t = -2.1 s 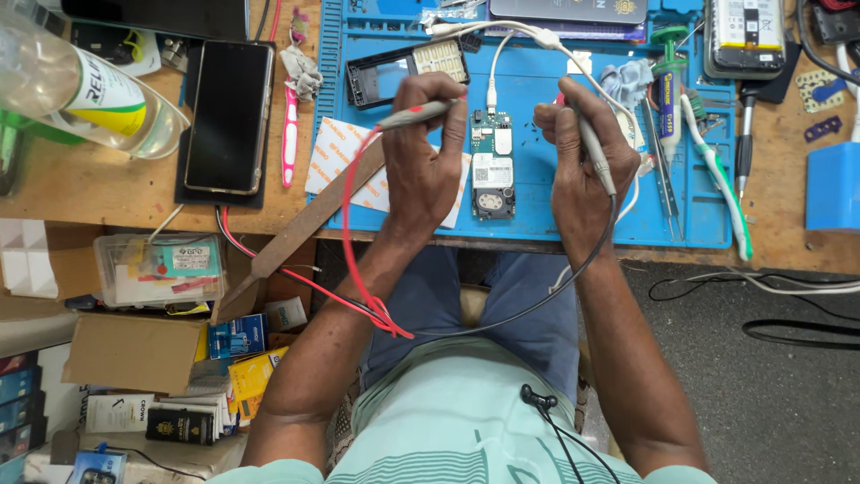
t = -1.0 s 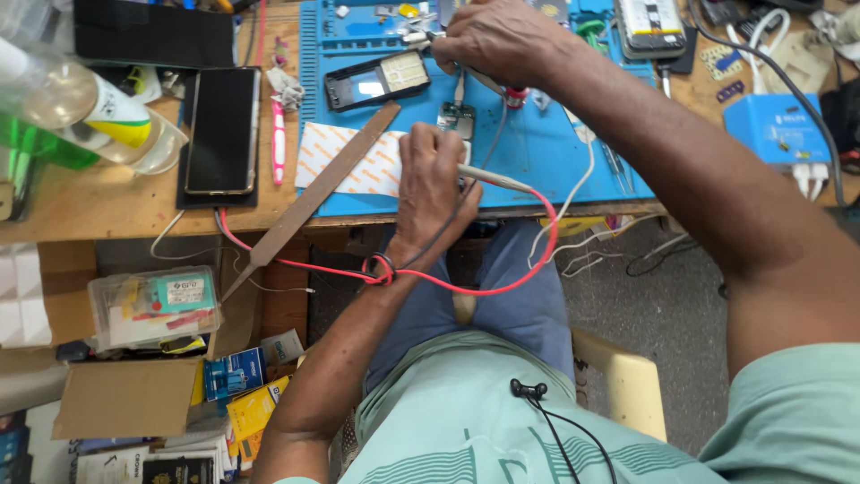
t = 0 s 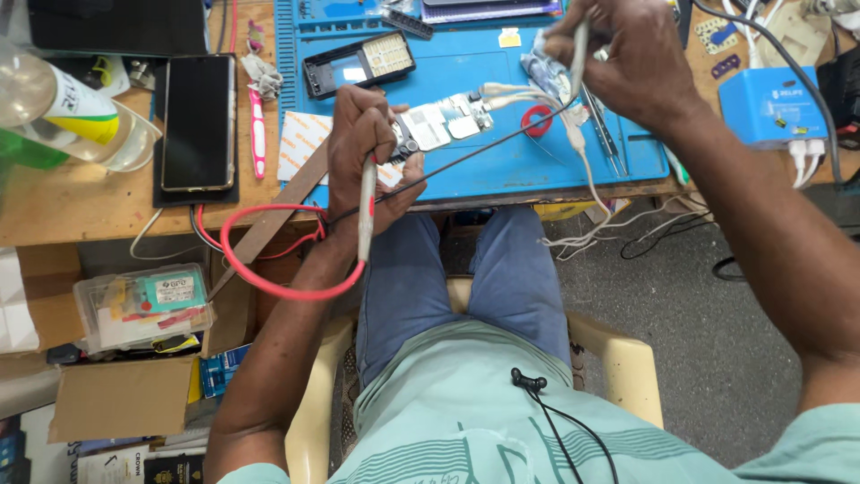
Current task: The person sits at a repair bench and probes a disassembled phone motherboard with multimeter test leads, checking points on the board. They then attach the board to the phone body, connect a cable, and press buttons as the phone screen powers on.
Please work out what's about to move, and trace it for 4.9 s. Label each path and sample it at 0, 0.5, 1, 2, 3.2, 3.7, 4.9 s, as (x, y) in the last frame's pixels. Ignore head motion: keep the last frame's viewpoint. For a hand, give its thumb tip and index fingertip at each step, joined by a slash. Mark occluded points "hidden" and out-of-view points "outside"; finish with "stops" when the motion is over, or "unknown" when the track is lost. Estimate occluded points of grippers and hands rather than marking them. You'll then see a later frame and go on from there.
grey test probe with red lead: (367, 204) (333, 208) (332, 203) (413, 83) (347, 149) (402, 153) (401, 155)
grey test probe with black lead: (580, 51) (552, 121) (481, 104) (560, 182) (508, 228) (540, 223) (522, 242)
green phone motherboard: (430, 126) (416, 140) (403, 148) (457, 109) (435, 110) stops
white multi-plug USB cable: (521, 94) (516, 140) (510, 150) (527, 189) (473, 221) (477, 229) (479, 230)
left hand: (422, 161)/(384, 155) (403, 170)/(363, 162) (386, 175)/(353, 163) (431, 97)/(411, 77) (400, 130)/(403, 140) (434, 137)/(438, 141) (437, 136)/(440, 143)
right hand: (543, 47)/(565, 32) (538, 116)/(554, 93) (464, 116)/(470, 94) (524, 171)/(547, 162) (474, 217)/(498, 207) (506, 207)/(531, 201) (490, 222)/(506, 220)

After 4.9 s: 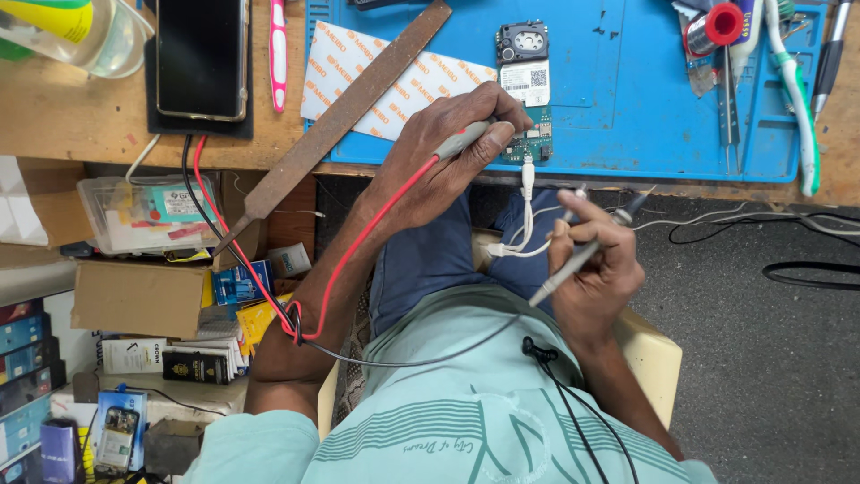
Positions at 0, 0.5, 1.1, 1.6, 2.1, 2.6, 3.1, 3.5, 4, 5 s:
grey test probe with red lead: (462, 140) (399, 135) (402, 123) (405, 97) (425, 105) (448, 100) (456, 103) (459, 107) (462, 105) (473, 107)
grey test probe with black lead: (583, 255) (550, 267) (568, 163) (704, 168) (676, 127) (676, 96) (661, 83) (653, 88) (645, 99) (638, 107)
green phone motherboard: (524, 90) (532, 93) (522, 70) stops
white multi-plug USB cable: (528, 219) (531, 217) (530, 200) stops
left hand: (517, 128)/(515, 128) (463, 119)/(482, 116) (473, 124)/(471, 110) (489, 113)/(479, 103) (493, 114)/(485, 96) (505, 117)/(501, 99) (508, 121)/(508, 101) (513, 125)/(514, 102) stops
right hand: (549, 223)/(570, 226) (518, 228)/(548, 229) (534, 143)/(562, 149) (692, 138)/(684, 72) (610, 100)/(615, 79) (600, 97)/(606, 95) (583, 94)/(591, 98) (578, 93)/(585, 97) (566, 104)/(578, 106) (565, 105)/(576, 110)

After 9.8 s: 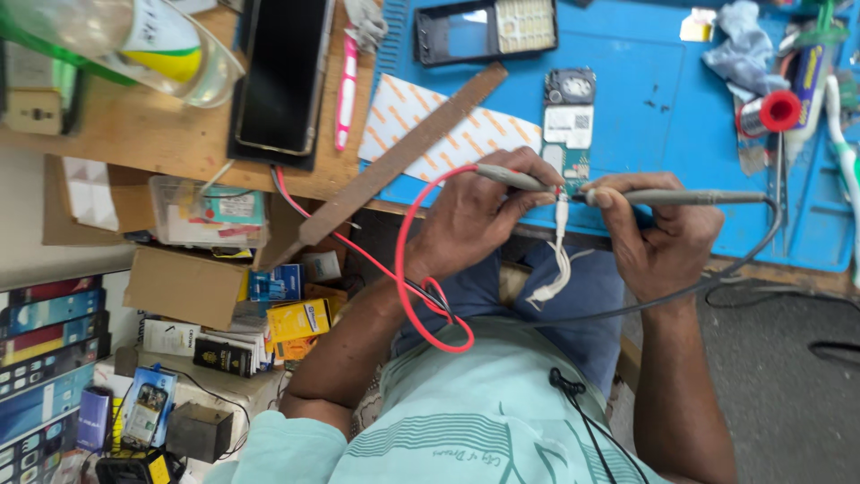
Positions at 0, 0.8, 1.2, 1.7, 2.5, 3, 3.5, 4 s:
grey test probe with red lead: (513, 177) (478, 166) (483, 148) (467, 244) (477, 230) (479, 212) (476, 196) (483, 190)
grey test probe with black lead: (672, 198) (688, 210) (698, 155) (652, 238) (634, 237) stops
left hand: (550, 195)/(551, 182) (536, 178)/(532, 167) (539, 175)/(532, 163) (527, 218)/(521, 205) (528, 211)/(527, 196) (529, 206)/(526, 191) (531, 197)/(526, 177) (534, 194)/(528, 175)
right hand: (603, 183)/(610, 191) (624, 187)/(633, 186) (619, 158)/(632, 157) (584, 208)/(600, 201) (572, 209)/(586, 200) stops

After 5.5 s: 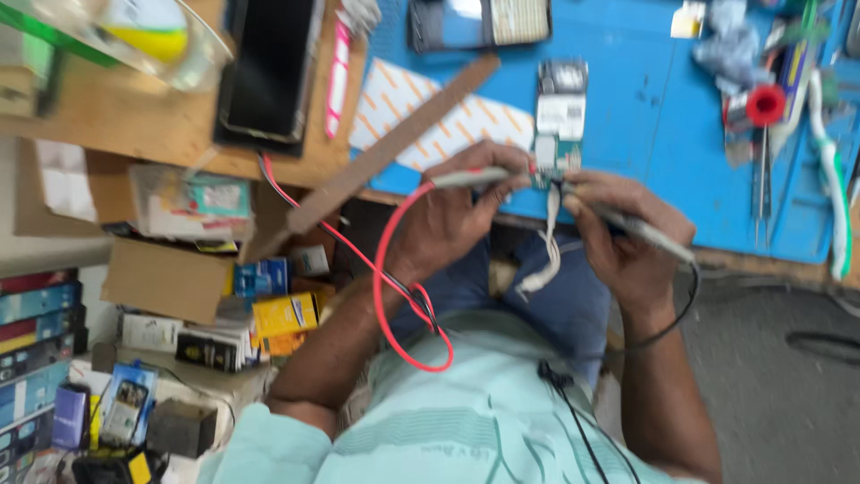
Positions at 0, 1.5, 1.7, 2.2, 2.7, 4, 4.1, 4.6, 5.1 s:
grey test probe with red lead: (476, 176) (493, 179) (496, 178) (501, 178) (507, 175) (499, 179) stops
grey test probe with black lead: (632, 223) (662, 198) stops
left hand: (525, 184)/(520, 166) (543, 189)/(540, 171) (544, 190)/(542, 171) (544, 190)/(544, 170) (545, 186)/(543, 167) (544, 191)/(542, 175) stops
right hand: (570, 200)/(584, 191) (591, 179)/(608, 176) (592, 179)/(608, 176) (589, 179)/(605, 177) (591, 173)/(603, 177) (587, 179)/(602, 179) stops

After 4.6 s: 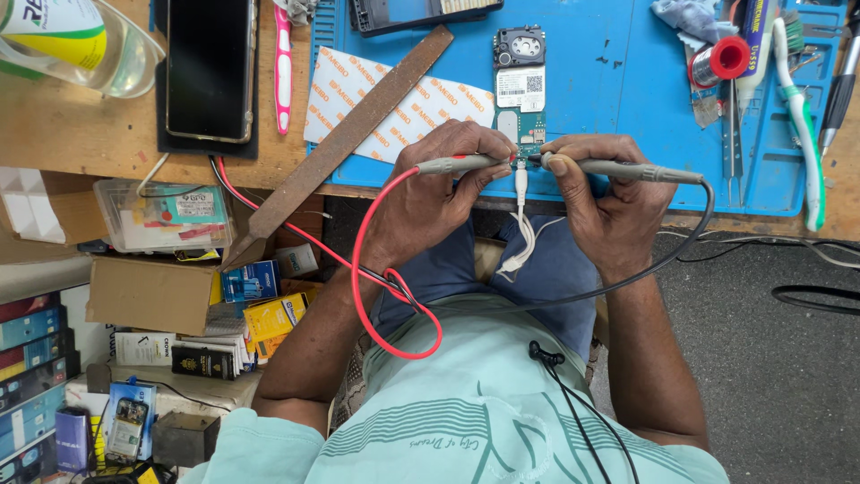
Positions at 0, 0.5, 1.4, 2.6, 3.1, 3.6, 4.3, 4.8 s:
grey test probe with red lead: (460, 163) (460, 162) (441, 157) (438, 168) (445, 175) (441, 163) (447, 159) (440, 155)
grey test probe with black lead: (622, 169) (625, 170) (627, 174) (606, 188) (599, 190) (597, 187) (599, 184) (620, 171)
left hand: (510, 175)/(505, 156) (512, 173)/(507, 157) (501, 157)/(493, 140) (495, 162)/(487, 156) (498, 165)/(485, 164) (498, 157)/(487, 147) stops
right hand: (552, 153)/(568, 156) (557, 155)/(571, 157) (558, 157)/(576, 152) (538, 175)/(552, 165) (534, 175)/(546, 165) (533, 173)/(545, 163) (537, 171)/(549, 161) (554, 158)/(568, 152)

